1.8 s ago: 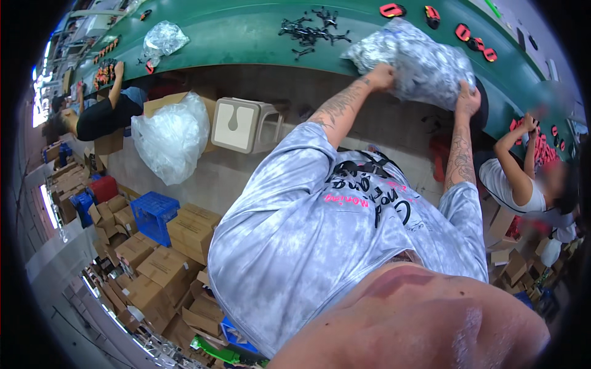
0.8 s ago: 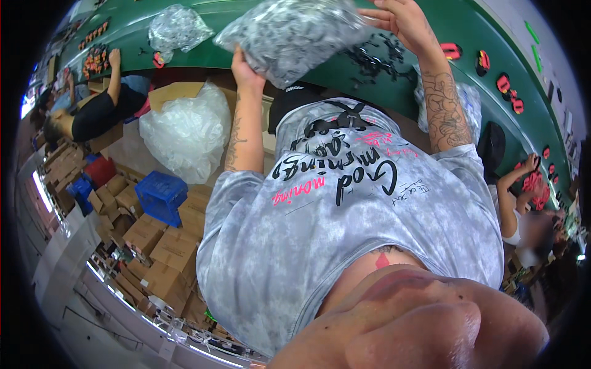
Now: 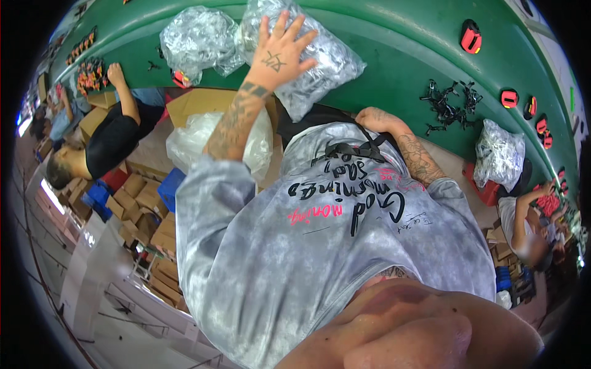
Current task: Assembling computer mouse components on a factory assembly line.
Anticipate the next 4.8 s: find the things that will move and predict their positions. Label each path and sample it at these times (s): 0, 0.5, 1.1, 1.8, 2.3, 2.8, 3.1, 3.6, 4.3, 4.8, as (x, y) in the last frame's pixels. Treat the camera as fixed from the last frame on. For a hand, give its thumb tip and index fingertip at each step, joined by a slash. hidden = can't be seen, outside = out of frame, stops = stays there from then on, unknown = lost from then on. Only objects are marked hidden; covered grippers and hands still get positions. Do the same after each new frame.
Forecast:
large clear bag of parts: (303, 57) (288, 56) (285, 57) (297, 45) (282, 38) stops
red and black mouse shell: hidden outside outside outside outside (372, 3) (375, 32) (388, 67) (397, 74) (389, 75)
left hand: (314, 53)/(315, 33) (287, 42)/(280, 27) (282, 41)/(278, 26) (295, 29)/(289, 16) outside outside (410, 57)/(421, 39) (384, 88)/(387, 68) (381, 83)/(386, 66) (380, 84)/(389, 66)

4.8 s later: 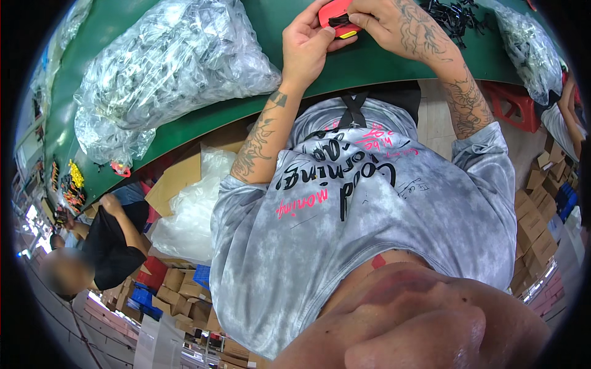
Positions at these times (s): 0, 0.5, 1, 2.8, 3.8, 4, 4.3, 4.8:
red and black mouse shell: (340, 18) (331, 14) (341, 13) outside stops
red and black mouse shell: outside outside outside outside outside outside (342, 4) (339, 9)
small black plastic insert: hidden hidden hidden (453, 62) (413, 28) (403, 23) (396, 15) (344, 9)
left hand: (330, 24)/outside (326, 18)/outside (327, 19)/(322, 0) outside outside outside (330, 15)/outside (337, 22)/outside
right hand: (358, 21)/(358, 20) (344, 14)/(347, 3) (346, 5)/outside (439, 57)/(445, 43) (430, 31)/(420, 18) (431, 30)/(417, 20) (417, 19)/(407, 12) (366, 6)/(371, 11)

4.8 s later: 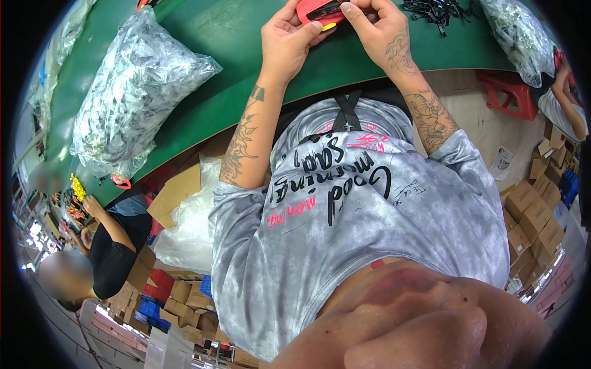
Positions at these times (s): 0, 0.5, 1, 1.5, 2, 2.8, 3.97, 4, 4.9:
red and black mouse shell: (321, 11) (325, 12) (332, 13) (336, 13) (333, 12) (321, 15) (333, 17) (333, 17) (320, 11)
left hand: (320, 23)/outside (320, 21)/outside (318, 15)/outside (324, 17)/outside (329, 24)/outside stops
right hand: (346, 5)/(352, 9) (344, 2)/(354, 5) (336, 10)/outside (348, 12)/outside outside (336, 15)/outside (332, 15)/outside (331, 15)/outside (330, 16)/outside

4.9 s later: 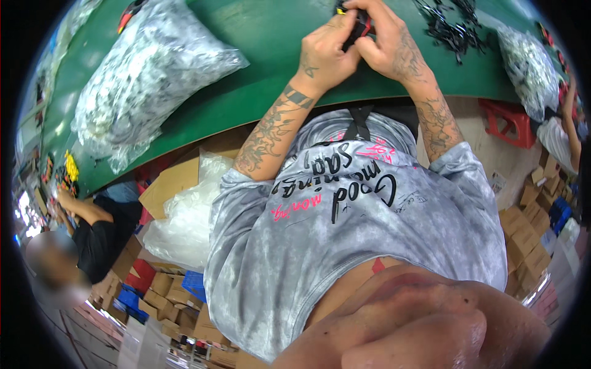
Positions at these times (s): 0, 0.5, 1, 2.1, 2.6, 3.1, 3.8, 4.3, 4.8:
red and black mouse shell: (356, 26) (149, 112) (135, 146) (123, 155) stops
red and black mouse shell: hidden outside outside outside (359, 17) (371, 18) (352, 18) (356, 22) (362, 15)
small black plastic insert: hidden hidden hidden hidden hidden (376, 18) (356, 17) hidden hidden
left hand: (359, 39)/(356, 11) (121, 147)/(111, 125) (120, 150)/(123, 149) outside (345, 18)/outside (350, 18)/outside (343, 11)/outside (346, 11)/(350, 1) (345, 11)/outside
right hand: (366, 32)/(353, 2) (379, 23)/(379, 5) (390, 23)/(390, 7) (486, 70)/(482, 60) outside (410, 17)/(409, 6) (369, 14)/outside (367, 18)/outside (378, 17)/outside

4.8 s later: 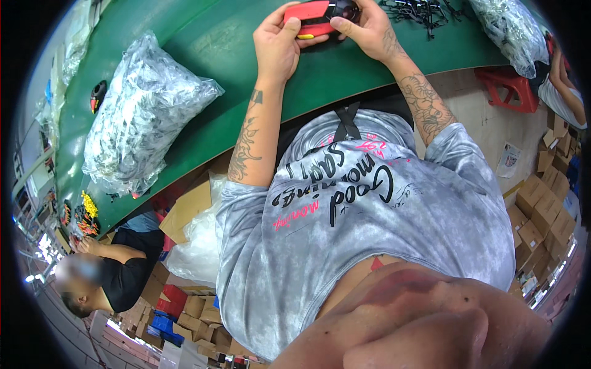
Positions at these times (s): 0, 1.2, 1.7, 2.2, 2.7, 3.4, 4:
red and black mouse shell: (319, 17) (118, 31) stops
red and black mouse shell: hidden outside outside outside (347, 2) (305, 2) outside
left hand: (298, 19)/(298, 4) outside (316, 19)/outside (299, 11)/outside (337, 10)/outside (310, 20)/outside outside
right hand: (330, 14)/outside (509, 65)/(505, 33) unknown

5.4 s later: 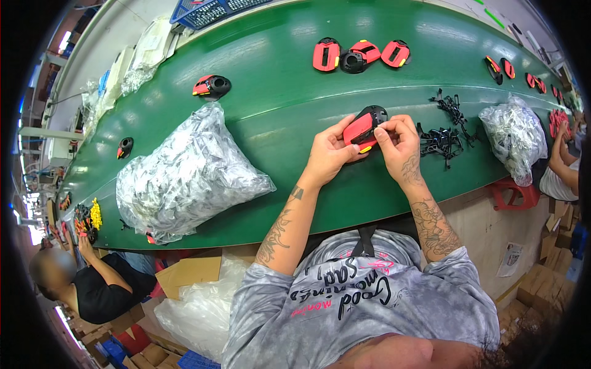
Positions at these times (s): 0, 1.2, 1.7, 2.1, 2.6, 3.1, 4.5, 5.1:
red and black mouse shell: (365, 128) (365, 132) (326, 114) (234, 87) stops
red and black mouse shell: (326, 55) (326, 55) (326, 55) (300, 54) (379, 132) (382, 144) (373, 141) (375, 145)
small black plastic insert: hidden hidden hidden hidden (469, 140) (475, 140) (369, 143) (367, 142)
left hand: (358, 147)/(354, 116) (361, 152)/(353, 119) (335, 127)/(319, 113) (300, 63)/(275, 61) (352, 142)/(333, 109) (360, 152)/(360, 122) (363, 143)/(362, 124) (359, 142)/(358, 123)
right hand: (375, 130)/(380, 128) (376, 139)/(382, 113) (396, 140)/(403, 121) (465, 153)/(467, 148) (478, 153)/(479, 135) (469, 136)/(473, 130) (378, 142)/(394, 117) (380, 156)/(384, 125)

